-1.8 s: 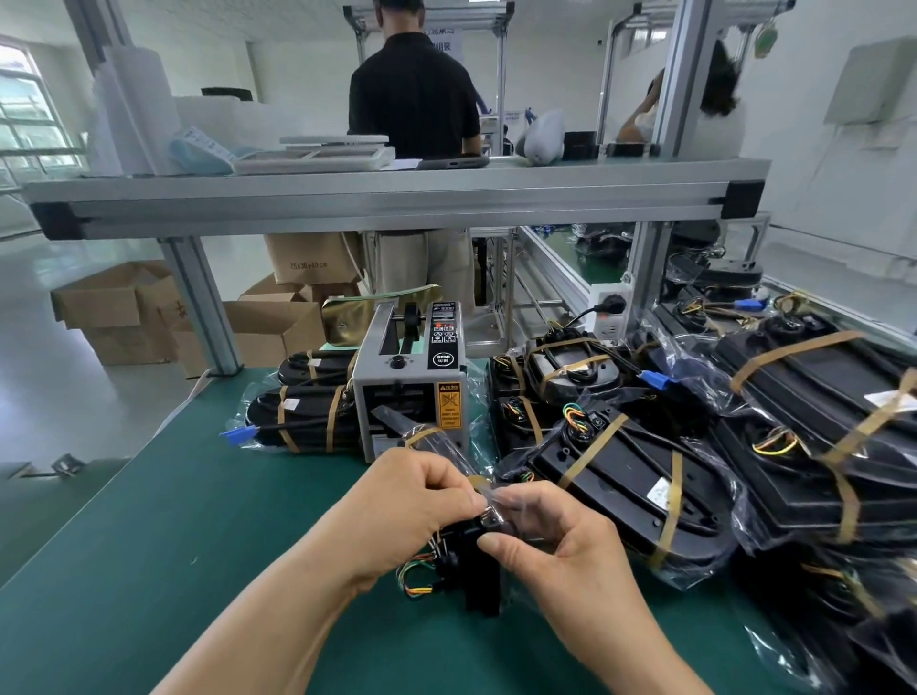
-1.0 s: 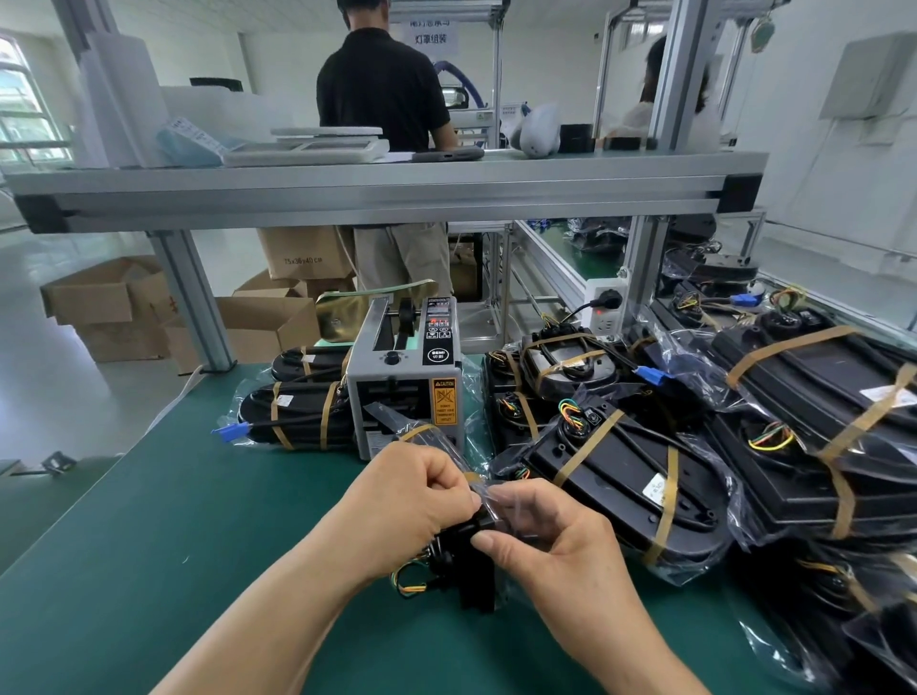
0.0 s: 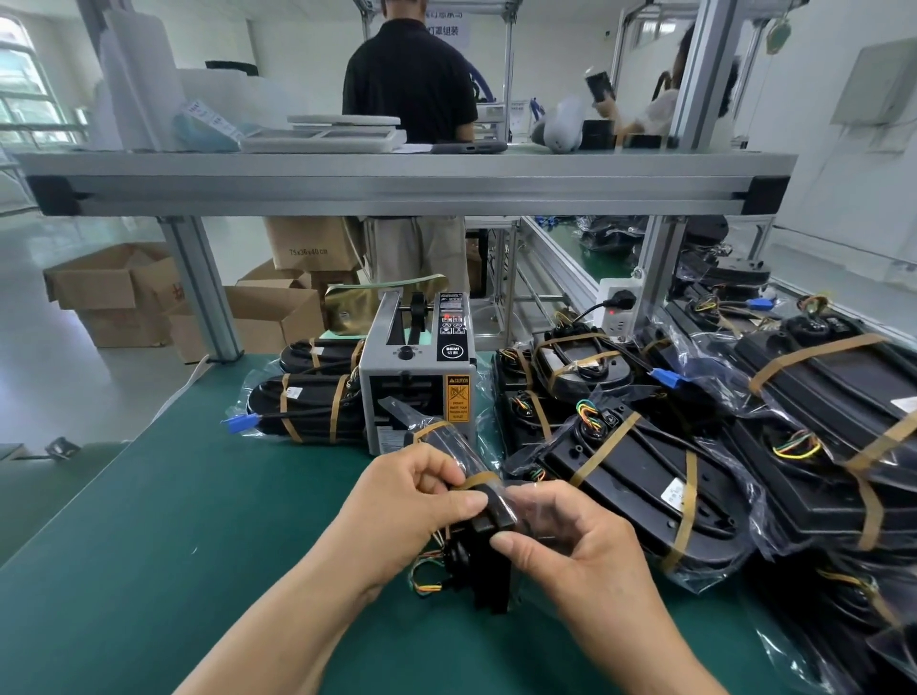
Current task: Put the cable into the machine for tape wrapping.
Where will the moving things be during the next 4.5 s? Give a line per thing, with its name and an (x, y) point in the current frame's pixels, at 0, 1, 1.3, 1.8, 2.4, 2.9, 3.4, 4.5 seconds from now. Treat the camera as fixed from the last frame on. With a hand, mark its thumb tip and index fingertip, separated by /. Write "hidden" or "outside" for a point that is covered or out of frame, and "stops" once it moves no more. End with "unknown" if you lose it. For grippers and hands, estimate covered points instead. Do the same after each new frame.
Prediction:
black plastic-wrapped unit with taped cable and blue connector: (473, 533) (467, 523) (473, 522) (469, 500) (469, 510) stops
left hand: (482, 498)/(462, 484) (479, 505)/(448, 492) (491, 500)/(459, 480) (489, 503)/(450, 495) (498, 496)/(463, 486) (419, 450)/(417, 457) (389, 437)/(425, 436) (404, 445)/(397, 447)
right hand: (488, 545)/(492, 503) (444, 435)/(444, 442) (450, 426)/(450, 446) (438, 437)/(453, 437) (449, 424)/(450, 444) (432, 465)/(439, 460) (451, 450)/(434, 449) (444, 447)/(437, 442)

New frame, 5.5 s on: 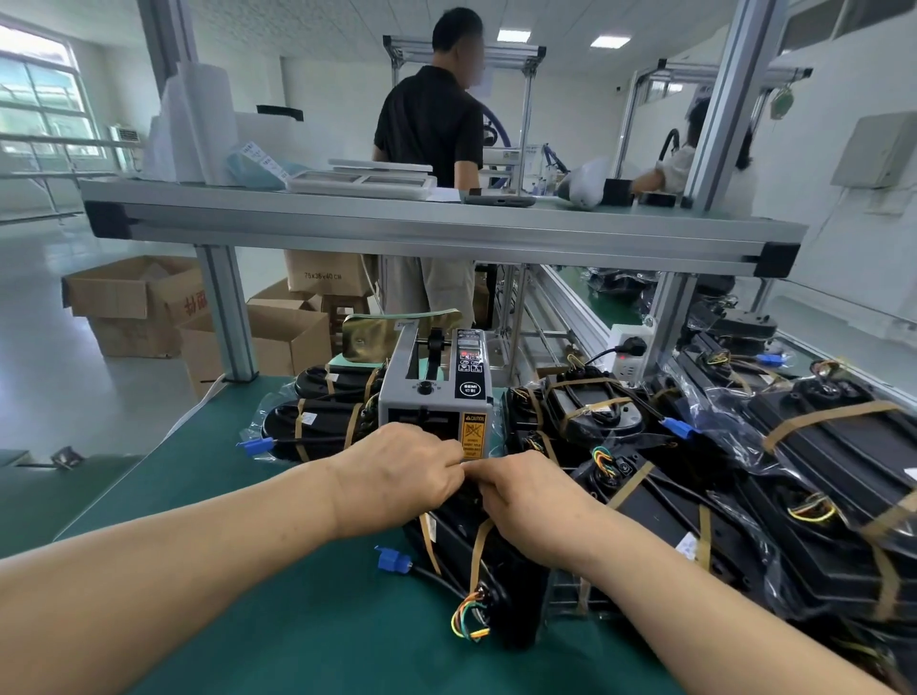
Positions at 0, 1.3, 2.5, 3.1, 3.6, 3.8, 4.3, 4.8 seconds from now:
left hand: (414, 479)/(420, 487) (435, 461)/(444, 463) (408, 443)/(415, 448) (423, 431)/(414, 437) (477, 452)/(474, 462) (477, 457)/(471, 466) (486, 470)/(474, 472) (493, 467)/(477, 471)
right hand: (487, 474)/(460, 481) (463, 463)/(467, 473) (494, 459)/(501, 476) stops

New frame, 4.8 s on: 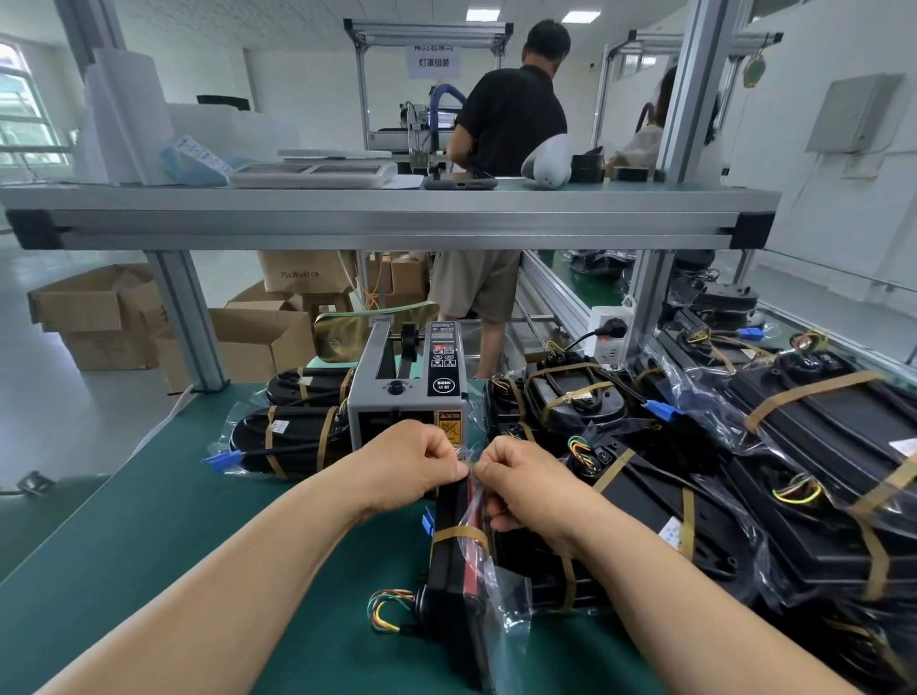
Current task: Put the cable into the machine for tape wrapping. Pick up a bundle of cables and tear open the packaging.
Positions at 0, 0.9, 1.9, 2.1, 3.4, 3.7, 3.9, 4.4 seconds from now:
black plastic-wrapped unit with taped cable and blue connector: (458, 559) (469, 561) (351, 569) (199, 505) hidden (203, 395) (198, 404) (198, 404)
left hand: (469, 467)/(452, 473) (460, 496)/(446, 470) (275, 588)/(279, 515) (111, 492)/(137, 497) unknown
right hand: (474, 462)/(474, 476) (471, 460)/(477, 476) (393, 552)/(346, 477) (304, 443)/(324, 432) unknown

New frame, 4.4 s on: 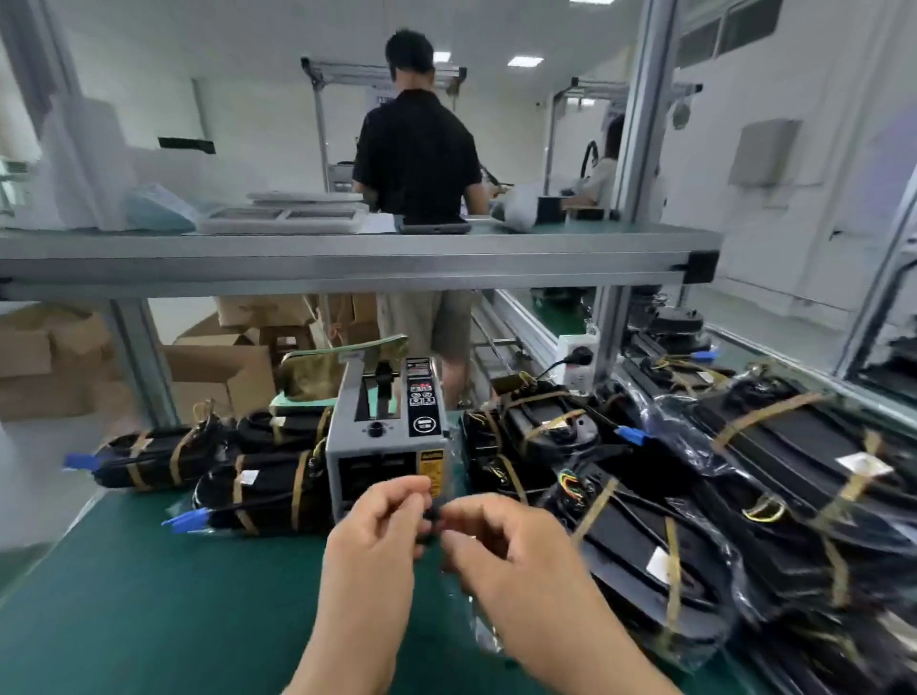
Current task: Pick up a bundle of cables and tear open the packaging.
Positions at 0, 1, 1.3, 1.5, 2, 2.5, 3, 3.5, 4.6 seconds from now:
black plastic-wrapped unit with taped cable and blue connector: (638, 556) (546, 603) (509, 682) (503, 674) (483, 693) (442, 648) (459, 613) (480, 623) (493, 585)
left hand: (411, 501)/(434, 484) (463, 556)/(452, 570) unknown
right hand: (439, 534)/(423, 528) (589, 658)/(709, 552) outside/(550, 549) (477, 649)/(511, 542) outside/(471, 568) (402, 645)/(423, 518) (409, 624)/(460, 500) (419, 632)/(451, 503) (482, 563)/(501, 482)

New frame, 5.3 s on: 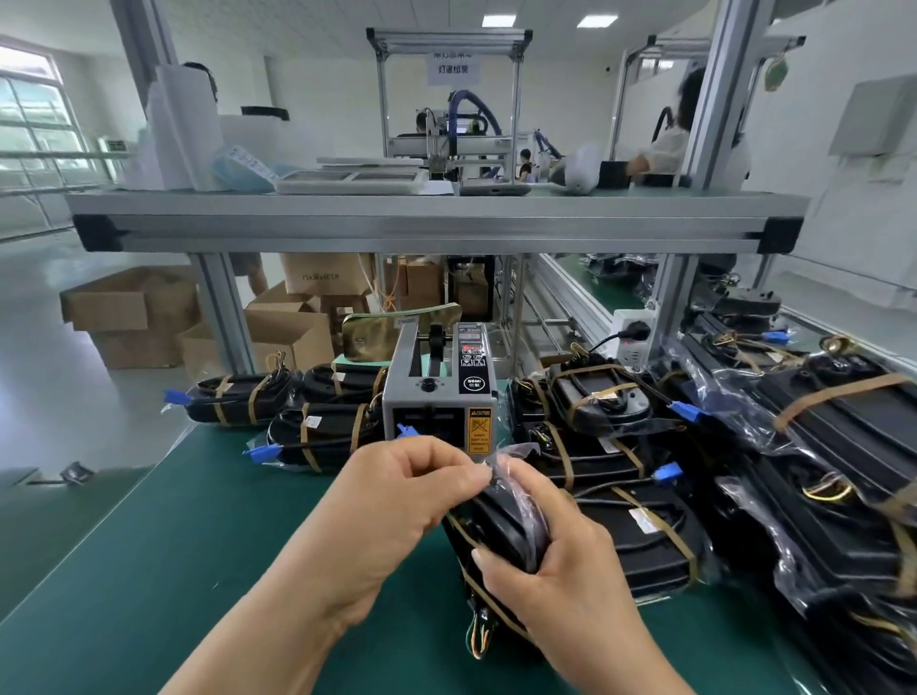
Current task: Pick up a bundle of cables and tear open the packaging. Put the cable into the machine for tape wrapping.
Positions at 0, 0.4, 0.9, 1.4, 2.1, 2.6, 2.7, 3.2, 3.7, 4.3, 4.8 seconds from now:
black plastic-wrapped unit with taped cable and blue connector: (499, 542) (504, 543) (504, 545) (498, 545) (508, 549) (495, 550) (492, 562) (503, 572) (485, 553) (498, 542) (502, 557)
left hand: (499, 468)/(482, 490) (490, 476)/(484, 500) (489, 476)/(485, 497) (472, 462)/(466, 481) (476, 527)/(431, 479) (462, 561)/(471, 477) (468, 578)/(478, 493) (487, 586)/(498, 490) (413, 435)/(424, 442) (425, 428)/(427, 433) (503, 497)/(506, 518)
right hand: (473, 566)/(486, 460) (474, 566)/(485, 470) (474, 563)/(491, 455) (469, 565)/(481, 465) (489, 577)/(501, 476) (527, 611)/(498, 503) (523, 605)/(493, 526) (545, 587)/(518, 538) (537, 593)/(538, 530) (537, 582)/(545, 518) (536, 583)/(545, 516)

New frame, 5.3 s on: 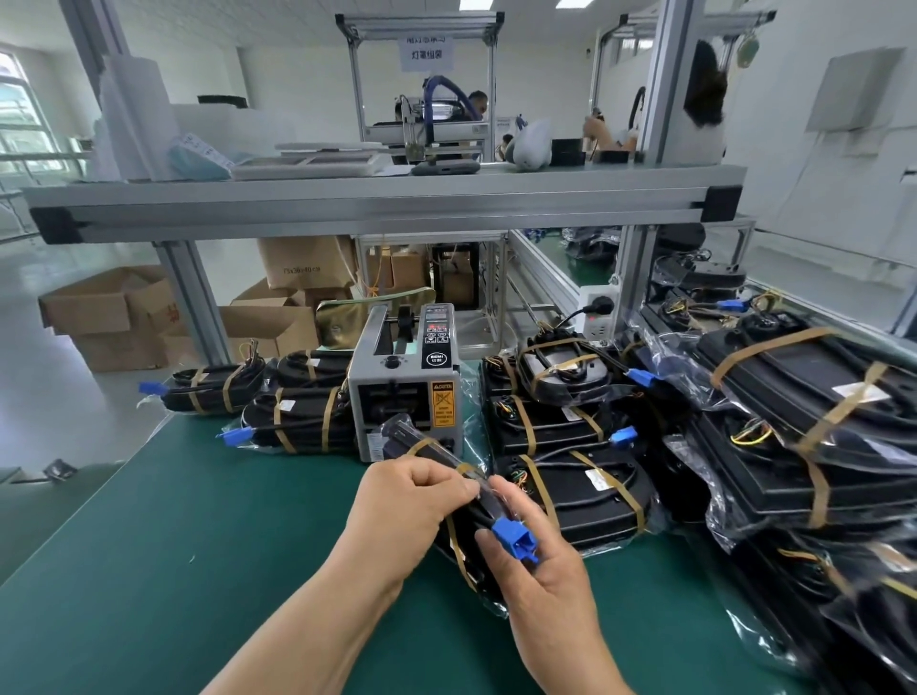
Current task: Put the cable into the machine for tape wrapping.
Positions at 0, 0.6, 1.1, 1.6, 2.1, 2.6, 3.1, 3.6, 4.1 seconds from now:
left hand: (475, 482)/(475, 494) (476, 483)/(475, 489) (471, 466)/(449, 476) (472, 497)/(436, 489) (411, 460)/(418, 465) (397, 404)/(403, 413) (390, 401)/(381, 408) (413, 416)/(409, 431) (412, 422)/(407, 436)
right hand: (479, 543)/(488, 481) (473, 546)/(483, 484) (472, 550)/(482, 486) (521, 570)/(482, 485) (411, 470)/(417, 427) (426, 473)/(422, 415) stops

